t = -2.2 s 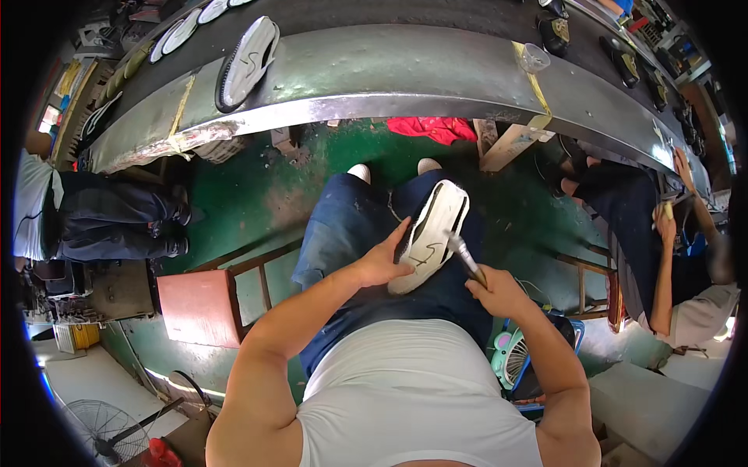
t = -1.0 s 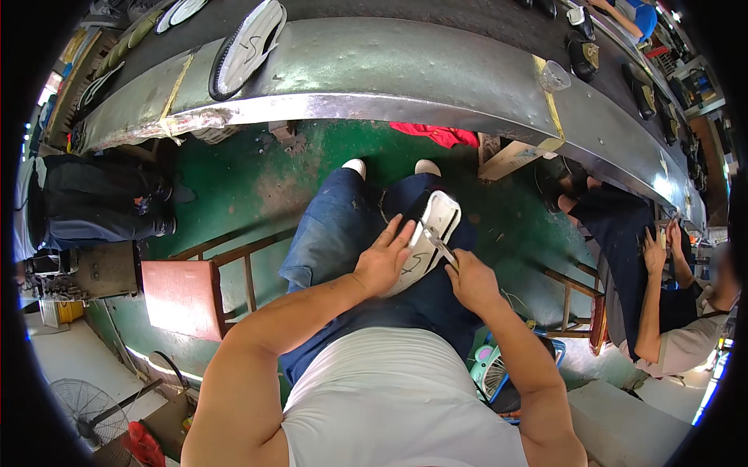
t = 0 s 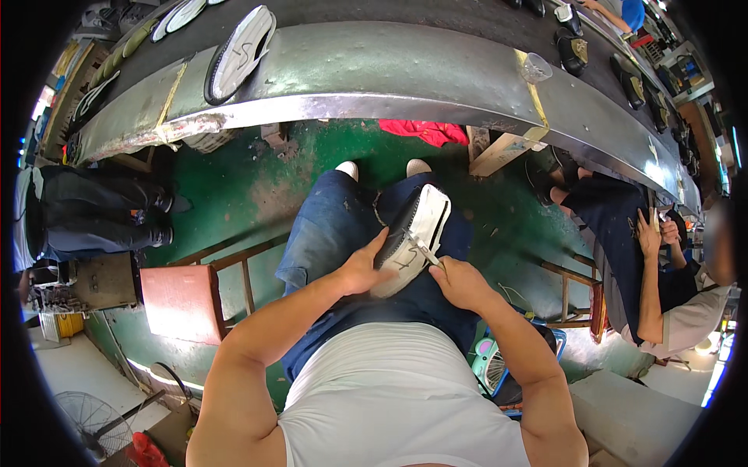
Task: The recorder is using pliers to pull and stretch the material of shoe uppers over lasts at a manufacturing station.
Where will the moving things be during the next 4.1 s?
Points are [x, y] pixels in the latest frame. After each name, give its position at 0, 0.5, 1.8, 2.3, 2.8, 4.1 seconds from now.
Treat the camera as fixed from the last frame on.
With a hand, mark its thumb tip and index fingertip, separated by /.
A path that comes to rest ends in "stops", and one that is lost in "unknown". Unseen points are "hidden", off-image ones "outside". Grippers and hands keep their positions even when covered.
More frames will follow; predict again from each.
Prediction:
black shoe with white underside on a last: [411, 241] [414, 216] [418, 245] [401, 250] [403, 238] [402, 245]
metal lasting pliers: [428, 255] [465, 262] [444, 249] [423, 240] [417, 254] [445, 244]
left hand: [395, 272]/[384, 229] [414, 226]/[408, 177] [411, 243]/[402, 239] [382, 216]/[398, 233] [396, 213]/[404, 217] [414, 225]/[407, 224]
right hand: [433, 273]/[440, 268] [454, 285]/[453, 275] [452, 268]/[447, 271] [435, 258]/[448, 260] [412, 277]/[413, 274] [452, 264]/[455, 269]

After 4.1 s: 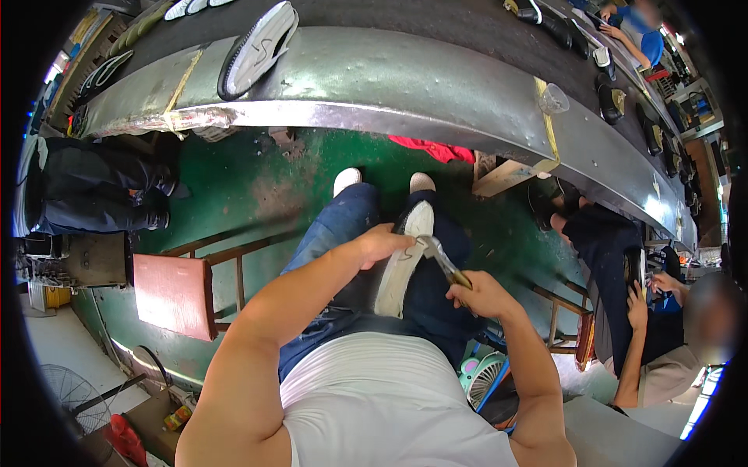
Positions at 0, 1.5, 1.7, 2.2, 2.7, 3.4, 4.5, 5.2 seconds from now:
black shoe with white underside on a last: [402, 259] [407, 260] [419, 262] [415, 260] [402, 258] [405, 154] [423, 145] [422, 140]
metal lasting pliers: [445, 264] [410, 318] [423, 318] [423, 289] [440, 259] [424, 312] stops
left hand: [416, 241]/[409, 239] [408, 259]/[397, 232] [412, 277]/[404, 233] [401, 295]/[387, 241] [393, 283]/[387, 239] [366, 133]/[428, 146] [398, 142]/[421, 80] [412, 89]/[446, 121]
right hand: [450, 285]/[452, 289] [432, 336]/[435, 323] [439, 342]/[439, 343] [435, 300]/[435, 307] [447, 263]/[432, 279] [438, 302]/[450, 276] [426, 207]/[450, 122] [411, 181]/[433, 127]

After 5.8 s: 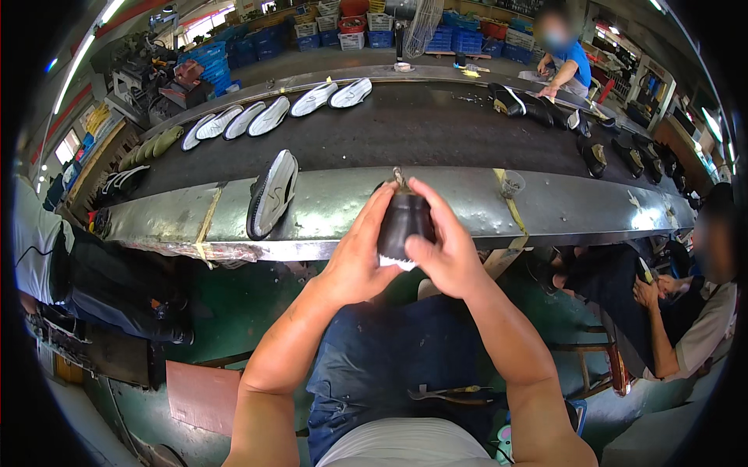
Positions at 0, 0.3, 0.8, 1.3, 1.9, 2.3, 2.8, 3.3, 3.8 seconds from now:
black shoe with white underside on a last: [404, 224] [397, 237] [400, 241] [402, 189] [395, 236] [401, 241] [418, 161] [449, 138] [449, 138]
black shoe with white underside on a last: [271, 194] [271, 194] [271, 194] [271, 194] [271, 194] [271, 194] [271, 194] [273, 193] [346, 268]
left hand: [403, 262]/[390, 185] [406, 283]/[398, 250] [405, 284]/[405, 256] [395, 222]/[409, 166] [397, 279]/[412, 264] [399, 281]/[393, 269] [287, 217]/[267, 181] [272, 222]/[253, 206] [321, 325]/[298, 287]
right hand: [407, 243]/[411, 190] [400, 297]/[414, 245] [420, 284]/[417, 250] [422, 213]/[410, 154] [416, 297]/[417, 252] [413, 297]/[412, 231] [425, 194]/[420, 163] [441, 171]/[440, 160] [450, 407]/[457, 388]

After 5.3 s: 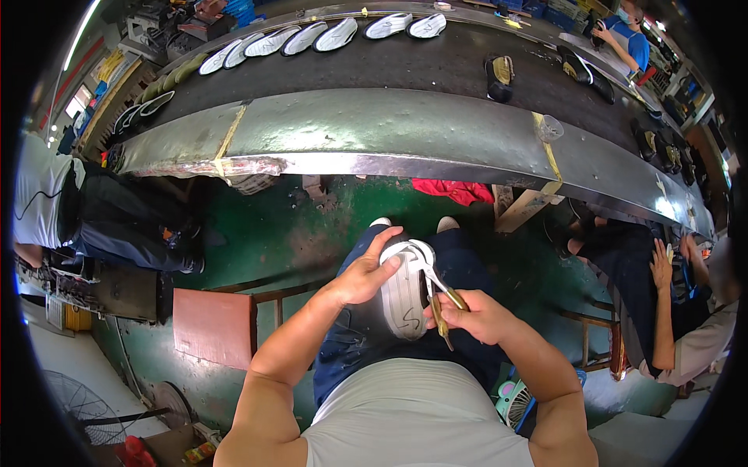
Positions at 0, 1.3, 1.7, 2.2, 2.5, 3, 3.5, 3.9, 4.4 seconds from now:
black shoe with white underside on a last: [401, 290] [425, 281] [437, 283] [451, 284] [452, 285] [440, 279] [446, 275] [446, 276] [442, 281]
metal lasting pliers: [438, 292] [457, 260] [462, 281] [488, 289] [467, 302] [438, 307] [465, 283] [480, 250] [467, 264]
left hand: [399, 259]/[400, 228] [417, 253]/[407, 224] [418, 284]/[423, 256] [431, 312]/[425, 273] [433, 316]/[425, 276] [411, 265]/[419, 269] [432, 280]/[434, 258] [439, 284]/[447, 258] [426, 290]/[415, 273]
right hand: [441, 310]/[428, 305] [456, 282]/[460, 283] [443, 301]/[452, 296] [481, 307]/[481, 310] [480, 321]/[480, 295] [445, 331]/[448, 320] [471, 303]/[473, 288] [480, 274]/[481, 272] [472, 282]/[472, 284]

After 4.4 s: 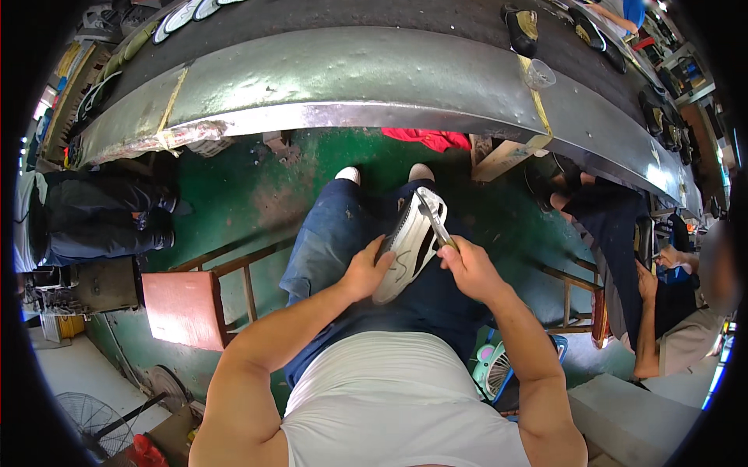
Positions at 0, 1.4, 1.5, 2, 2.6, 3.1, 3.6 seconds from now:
metal lasting pliers: [438, 226] [440, 258] [439, 256] [421, 251] [447, 257] [446, 223] [428, 276]
left hand: [392, 254]/[382, 234] [403, 240]/[393, 244] [408, 239]/[397, 245] [399, 218]/[402, 212] [426, 230]/[414, 222] stops
right hand: [443, 249]/[444, 250] [447, 284]/[448, 269] [447, 278]/[448, 271] [422, 274]/[427, 273] [458, 282]/[442, 282] [453, 242]/[459, 255] [452, 298]/[449, 271]

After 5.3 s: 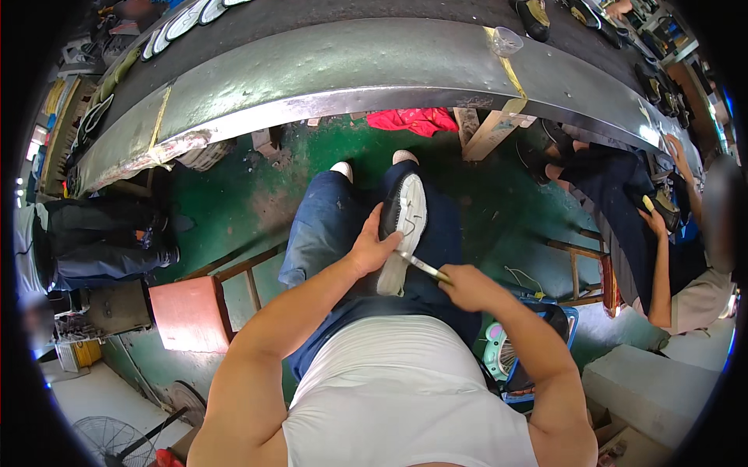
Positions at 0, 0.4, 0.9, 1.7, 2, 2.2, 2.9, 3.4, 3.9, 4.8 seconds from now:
black shoe with white underside on a last: [402, 233] [400, 233] [401, 234] [380, 168] [365, 136] [366, 134] [364, 136] [367, 136] [393, 128] outside
metal lasting pliers: [424, 266] [433, 240] [414, 264] [445, 244] [428, 280] [440, 279] stops
left hand: [400, 237]/[382, 205] [395, 252]/[373, 218] [395, 276]/[373, 223] [342, 181]/[381, 164] [323, 134]/[378, 128] [323, 132]/[378, 122] [327, 139]/[382, 131] [333, 144]/[380, 131] [363, 134]/[400, 126] [295, 48]/[301, 46]
right hand: [441, 287]/[444, 277] [441, 271]/[446, 276] [424, 273]/[434, 275] [448, 263]/[450, 272] [436, 285]/[441, 261] [425, 238]/[429, 204] [385, 214]/[379, 198] [359, 213]/[357, 170] [390, 194]/[432, 105] [423, 31]/[425, 29]

